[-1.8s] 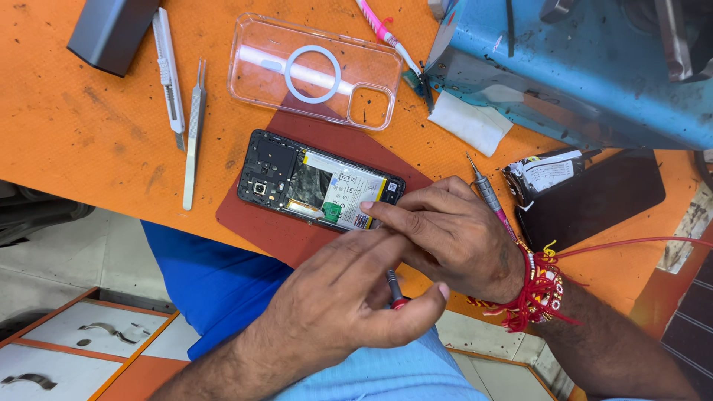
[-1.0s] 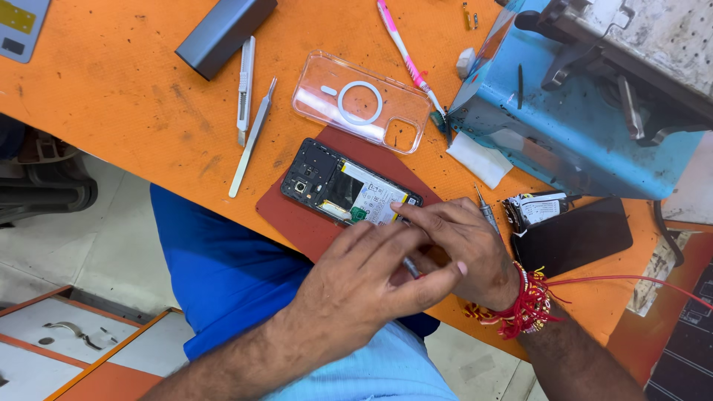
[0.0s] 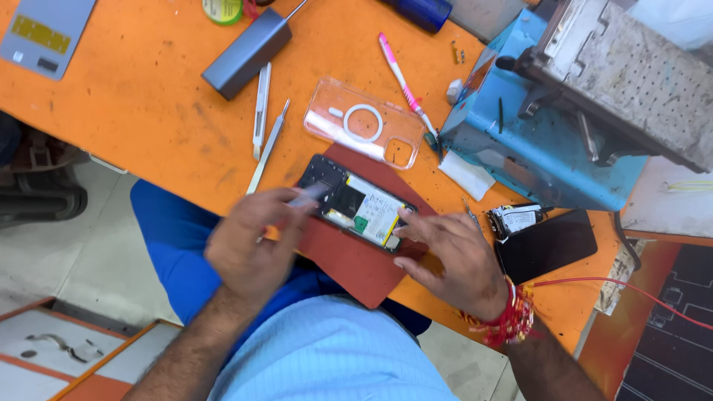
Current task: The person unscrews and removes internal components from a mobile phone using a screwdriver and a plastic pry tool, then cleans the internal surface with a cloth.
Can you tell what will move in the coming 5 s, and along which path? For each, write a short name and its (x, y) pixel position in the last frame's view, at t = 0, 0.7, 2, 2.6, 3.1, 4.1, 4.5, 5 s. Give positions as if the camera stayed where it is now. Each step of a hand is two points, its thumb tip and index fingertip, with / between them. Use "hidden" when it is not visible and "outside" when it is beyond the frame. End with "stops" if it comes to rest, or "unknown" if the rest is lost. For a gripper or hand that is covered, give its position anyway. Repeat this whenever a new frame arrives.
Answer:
small silver screwdriver with red cap: (305, 198) (294, 143) (281, 163) stops
gray electric rotary tool with long metal rod: (247, 53) (247, 53) (227, 54) (287, 245) (321, 275) (309, 299) (312, 299) (316, 299)
left hand: (310, 206)/(294, 206) (281, 157)/(282, 137) (242, 74)/(214, 17) (276, 208)/(304, 191) (333, 277)/(335, 249) (319, 313)/(316, 269) (323, 315)/(323, 269) (327, 313)/(323, 271)
right hand: (406, 262)/(410, 214) (378, 285)/(390, 280) (379, 291)/(393, 286) (383, 281)/(397, 280) (392, 258)/(426, 221) (396, 263)/(431, 206) stops

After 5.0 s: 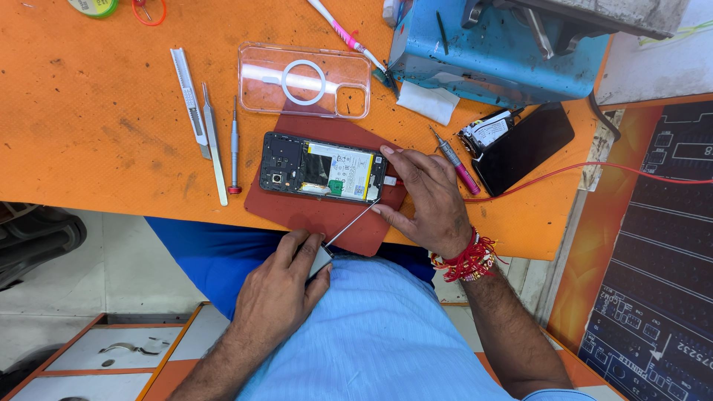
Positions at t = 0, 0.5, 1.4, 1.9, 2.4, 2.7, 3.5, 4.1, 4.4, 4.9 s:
gray electric rotary tool with long metal rod: (316, 263) (318, 262) (323, 259) (325, 256) (329, 249) (332, 245) (337, 238) stops
left hand: (329, 274)/(314, 238) (330, 271)/(315, 235) (336, 266)/(318, 232) (337, 263)/(319, 229) (341, 256)/(323, 224) (344, 252)/(325, 220) (348, 243)/(329, 214) stops
right hand: (374, 214)/(389, 147) (372, 214)/(389, 149) (370, 212)/(391, 145) (370, 204)/(394, 141) (371, 202)/(395, 139) (371, 202)/(396, 139) (369, 204)/(398, 133) stops

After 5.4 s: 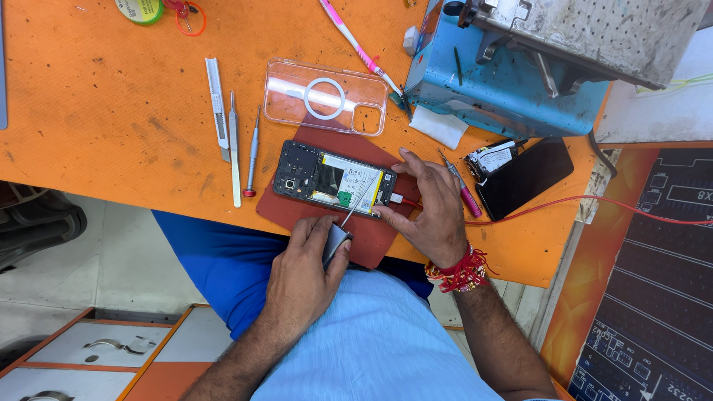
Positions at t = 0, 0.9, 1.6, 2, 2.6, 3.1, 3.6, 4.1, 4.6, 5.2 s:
gray electric rotary tool with long metal rod: (334, 244) (316, 296) (301, 261) (320, 240) (323, 237) (318, 234) (316, 233) (318, 232) (315, 234) (310, 234)
left hand: (346, 246)/(329, 217) (335, 309)/(334, 262) (316, 269)/(301, 242) (332, 248)/(311, 226) (336, 244)/(313, 224) (333, 242)/(309, 225) (328, 243)/(306, 224) (331, 242)/(306, 221) (326, 243)/(301, 220) (322, 241)/(298, 220)
right hand: (374, 215)/(404, 151) (405, 249)/(399, 239) (456, 171)/(470, 158) (352, 227)/(357, 203) (345, 229)/(355, 199) (345, 228)/(349, 199) (345, 229)/(355, 196) (343, 228)/(353, 192) (343, 229)/(352, 191) (340, 232)/(348, 188)

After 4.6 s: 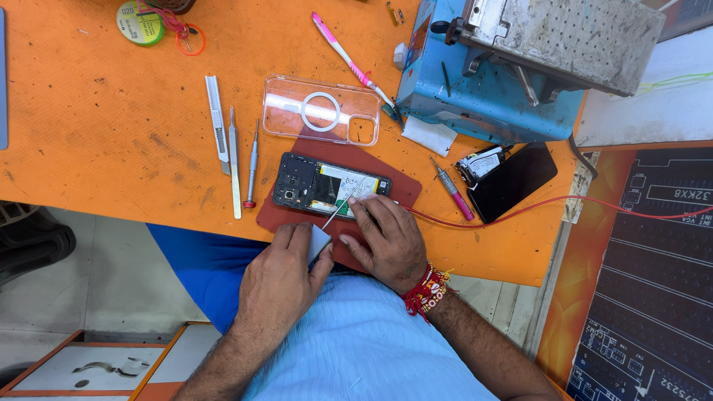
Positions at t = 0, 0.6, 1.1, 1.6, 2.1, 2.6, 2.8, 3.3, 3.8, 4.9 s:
gray electric rotary tool with long metal rod: (317, 243) (313, 243) (310, 243) (313, 243) (304, 244) (294, 245) (289, 245) (279, 245) (269, 246) (247, 246)
left hand: (329, 251)/(303, 230) (325, 250)/(301, 230) (322, 250)/(298, 230) (327, 251)/(303, 230) (318, 249)/(292, 229) (310, 248)/(284, 228) (303, 247)/(280, 228) (294, 245)/(269, 229) (283, 244)/(256, 227) (265, 240)/(239, 224)

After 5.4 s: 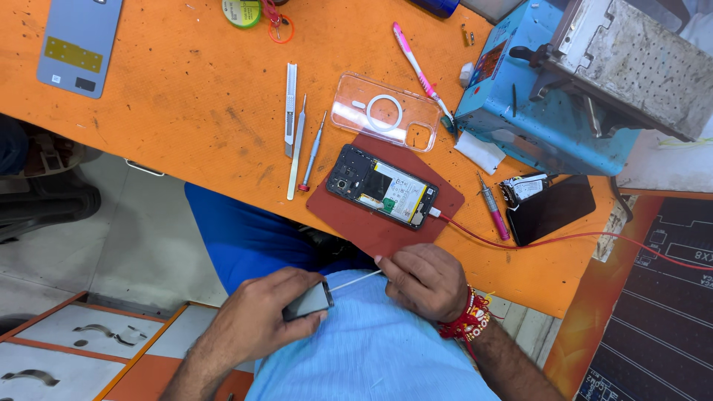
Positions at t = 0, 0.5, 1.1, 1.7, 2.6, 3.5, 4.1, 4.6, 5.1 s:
gray electric rotary tool with long metal rod: (306, 303) (298, 330) (286, 266) (292, 258) (300, 251) (307, 229) (309, 224) (301, 242) (288, 274)
left hand: (321, 318)/(320, 274) (310, 351)/(319, 306) (297, 263)/(285, 247) (305, 258)/(291, 244) (312, 249)/(294, 234) (322, 226)/(300, 216) (323, 222)/(301, 216) (313, 238)/(293, 223) (303, 271)/(285, 254)
right hand: (392, 271)/(383, 254) (412, 293)/(418, 286) (347, 206)/(376, 153) (331, 194)/(357, 144) (330, 191)/(361, 141) (331, 190)/(365, 139) (330, 190)/(365, 138) (330, 191)/(366, 140) (339, 203)/(366, 146)

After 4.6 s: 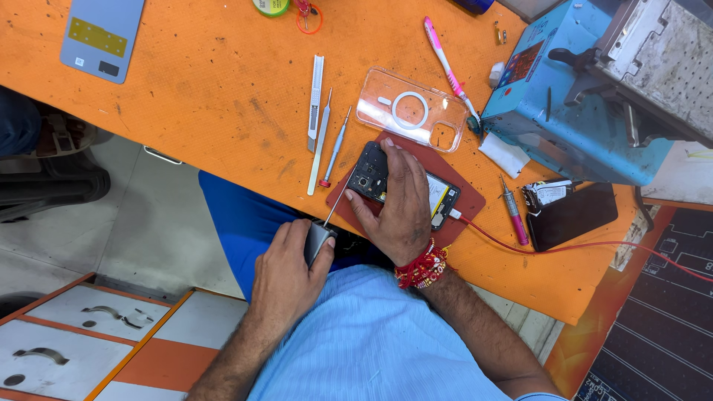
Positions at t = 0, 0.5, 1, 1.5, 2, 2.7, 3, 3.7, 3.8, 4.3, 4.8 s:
gray electric rotary tool with long metal rod: (316, 244) (303, 275) (307, 329) (274, 315) (316, 245) (296, 258) (289, 257) (293, 256) (295, 257) (295, 263) (302, 256)
opened phone with exposed battery: (403, 186) (405, 189) (405, 189) (405, 189) (405, 189) (418, 205) stops
red rubber work mat: (396, 216) (396, 216) (396, 216) (396, 216) (396, 216) (418, 235) (422, 230) stops
left hand: (330, 240)/(309, 224) (318, 274)/(300, 255) (324, 348)/(331, 302) (295, 346)/(307, 308) (330, 236)/(328, 214) (307, 275)/(305, 233) (297, 278)/(294, 234) (300, 280)/(298, 235) (302, 282)/(298, 236) (306, 283)/(298, 241) (311, 278)/(307, 236)
right hand: (349, 193)/(390, 143) (358, 206)/(392, 151) (397, 304)/(389, 292) (518, 270)/(524, 273) (408, 274)/(410, 258) (401, 262)/(433, 223) (368, 242)/(417, 184) stops

